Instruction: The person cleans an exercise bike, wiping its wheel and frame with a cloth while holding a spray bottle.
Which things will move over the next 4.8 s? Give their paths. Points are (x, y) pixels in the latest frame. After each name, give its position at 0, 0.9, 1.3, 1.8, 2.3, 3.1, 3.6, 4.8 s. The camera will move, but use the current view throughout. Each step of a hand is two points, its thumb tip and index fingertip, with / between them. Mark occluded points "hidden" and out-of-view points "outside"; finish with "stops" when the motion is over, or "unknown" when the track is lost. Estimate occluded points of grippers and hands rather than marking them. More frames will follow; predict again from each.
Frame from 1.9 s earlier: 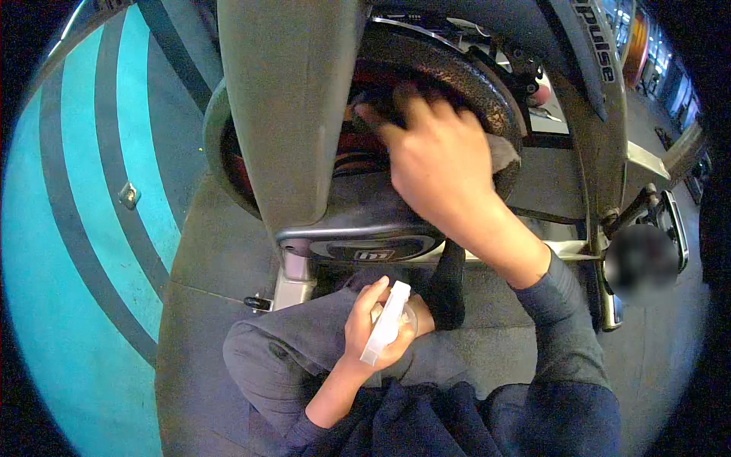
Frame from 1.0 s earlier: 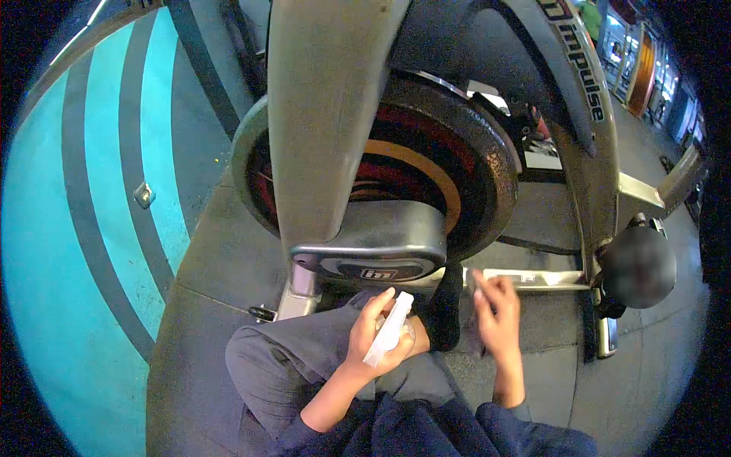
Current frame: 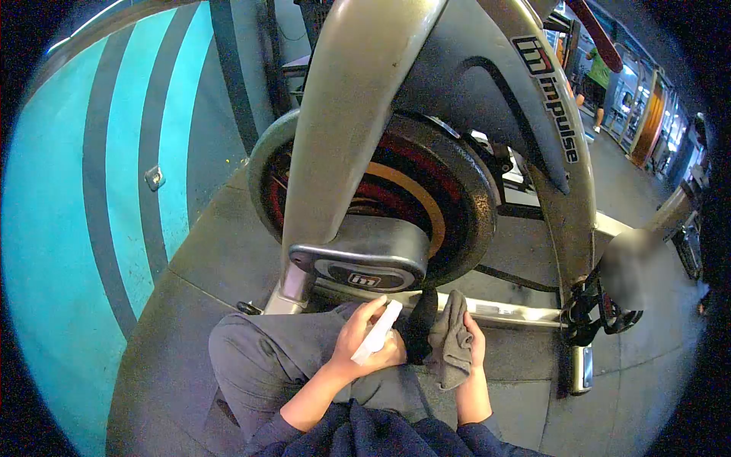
white spray bottle: (378, 331) (379, 324) (379, 302) (379, 314) (373, 310) (370, 318) (362, 315) (369, 322)
gray cleaning cloth: (451, 340) (434, 342) (431, 341) (461, 304) (458, 217) (454, 227) (436, 195) (435, 194)
left hand: (390, 334)/(379, 297) (390, 329)/(380, 287) (388, 308)/(374, 252) (384, 318)/(374, 272) (383, 318)/(372, 270) (382, 325)/(370, 281) (373, 323)/(361, 279) (380, 327)/(369, 284)
right hand: (466, 313)/(451, 299) (449, 326)/(424, 304) (440, 326)/(420, 305) (464, 298)/(472, 269) (434, 218)/(436, 202) (450, 242)/(454, 213) (385, 191)/(377, 163) (397, 199)/(383, 169)

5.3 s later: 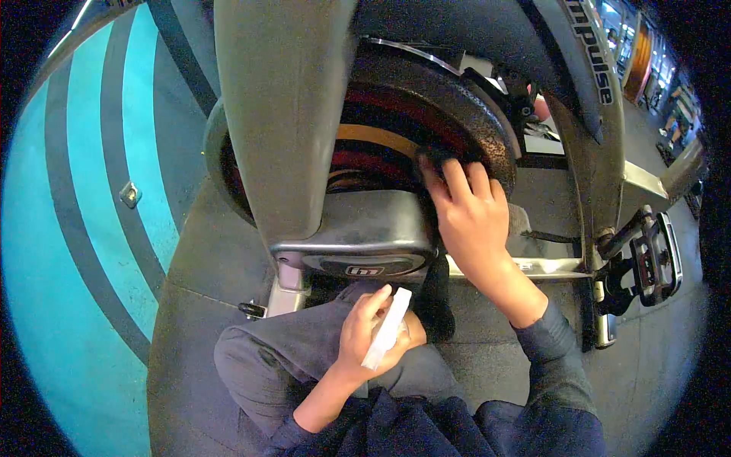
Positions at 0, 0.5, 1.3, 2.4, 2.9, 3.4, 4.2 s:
white spray bottle: (388, 328) (382, 332) (373, 330) (372, 332) (374, 333) (371, 335) (381, 336)
gray cleaning cloth: (459, 183) (419, 154) (423, 155) (413, 150) (461, 193) (430, 161) (412, 151)
left hand: (402, 326)/(380, 285) (398, 328)/(377, 291) (391, 328)/(363, 289) (389, 331)/(362, 290) (395, 328)/(369, 291) (388, 331)/(362, 293) (396, 334)/(373, 294)
right hand: (445, 197)/(428, 163) (399, 172)/(376, 142) (372, 160)/(348, 132) (402, 170)/(375, 142) (453, 202)/(437, 177) (422, 176)/(401, 148) (394, 164)/(368, 132)

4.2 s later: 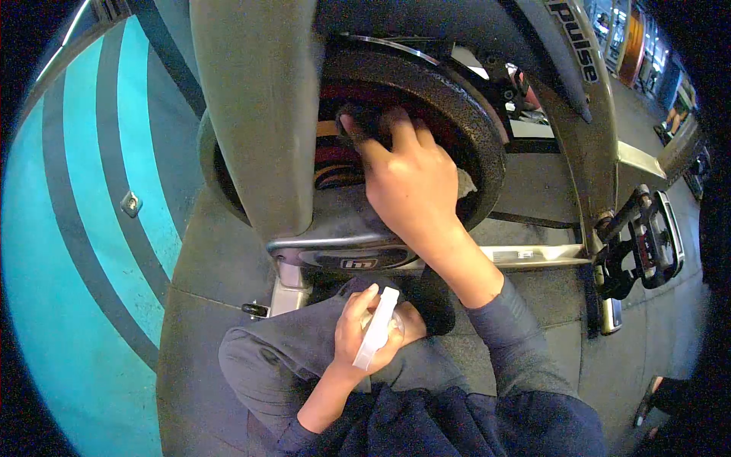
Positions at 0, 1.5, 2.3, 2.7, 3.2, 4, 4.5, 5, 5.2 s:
gray cleaning cloth: (397, 143) (417, 149) (444, 166) (400, 144) (436, 164) (449, 173) (405, 150) stops
right hand: (381, 156)/(353, 127) (405, 163)/(379, 135) (430, 179)/(414, 153) (382, 157)/(353, 127) (425, 179)/(410, 155) (437, 184)/(424, 160) (368, 165)/(344, 143) (380, 167)/(352, 137) (345, 164)/(328, 138)

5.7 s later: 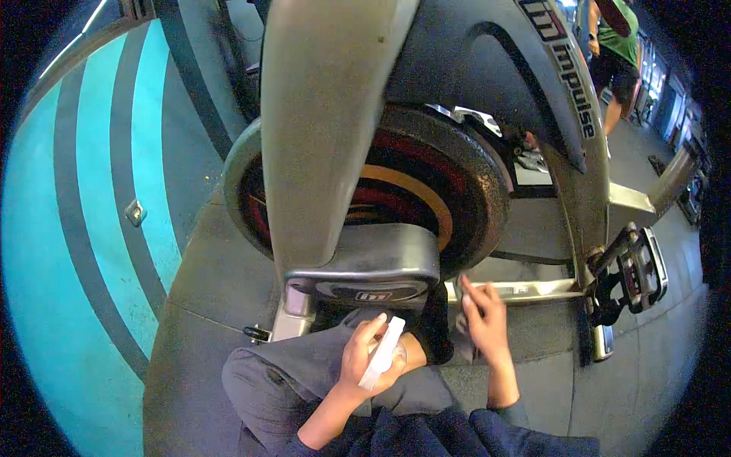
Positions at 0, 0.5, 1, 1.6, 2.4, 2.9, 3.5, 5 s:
gray cleaning cloth: (463, 320) (443, 338) (447, 219) (437, 200) (439, 208) (438, 209) (427, 202) (441, 215)
right hand: (464, 299)/(462, 278) (445, 310)/(440, 291) (436, 239)/(428, 206) (425, 217)/(414, 188) (427, 219)/(419, 191) (426, 220)/(421, 193) (418, 214)/(410, 188) (429, 223)/(425, 199)

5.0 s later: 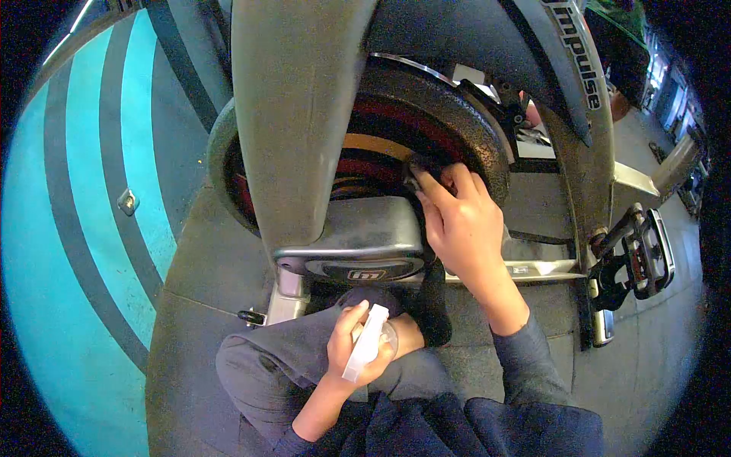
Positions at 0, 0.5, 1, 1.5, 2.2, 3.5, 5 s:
white spray bottle: (368, 343) (368, 342) (364, 341) (369, 341) (367, 342) (365, 345) (388, 319)
gray cleaning cloth: (437, 189) (416, 178) (410, 175) (410, 175) (425, 181) (401, 168) (423, 326)
left hand: (384, 339)/(360, 302) (388, 339)/(360, 304) (386, 337)/(359, 303) (389, 337)/(363, 304) (389, 337)/(360, 303) (385, 338)/(358, 306) (400, 321)/(381, 279)
right hand: (425, 197)/(420, 171) (407, 191)/(396, 164) (402, 188)/(393, 162) (401, 192)/(393, 164) (412, 195)/(405, 170) (383, 184)/(371, 156) (406, 301)/(400, 287)

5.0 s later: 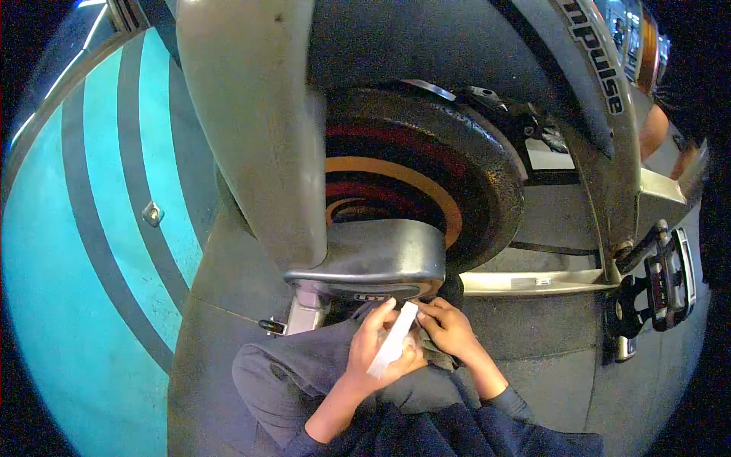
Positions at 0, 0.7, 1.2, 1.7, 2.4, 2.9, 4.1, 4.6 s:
white spray bottle: (394, 340) (411, 342) (399, 348) (403, 349) (403, 343) (396, 349) (372, 328) (397, 339)
gray cleaning cloth: (436, 343) (438, 329) (431, 348) (441, 347) (429, 351) (442, 277) (435, 265) (454, 243)
left hand: (407, 341)/(388, 300) (426, 342)/(406, 301) (414, 350)/(394, 310) (422, 348)/(398, 308) (418, 347)/(402, 304) (414, 349)/(390, 308) (391, 328)/(342, 262) (406, 338)/(384, 295)
right hand: (420, 318)/(415, 302) (429, 315)/(427, 301) (415, 317)/(415, 304) (427, 318)/(427, 306) (411, 321)/(410, 305) (440, 299)/(442, 269) (417, 284)/(436, 246) (450, 262)/(437, 240)

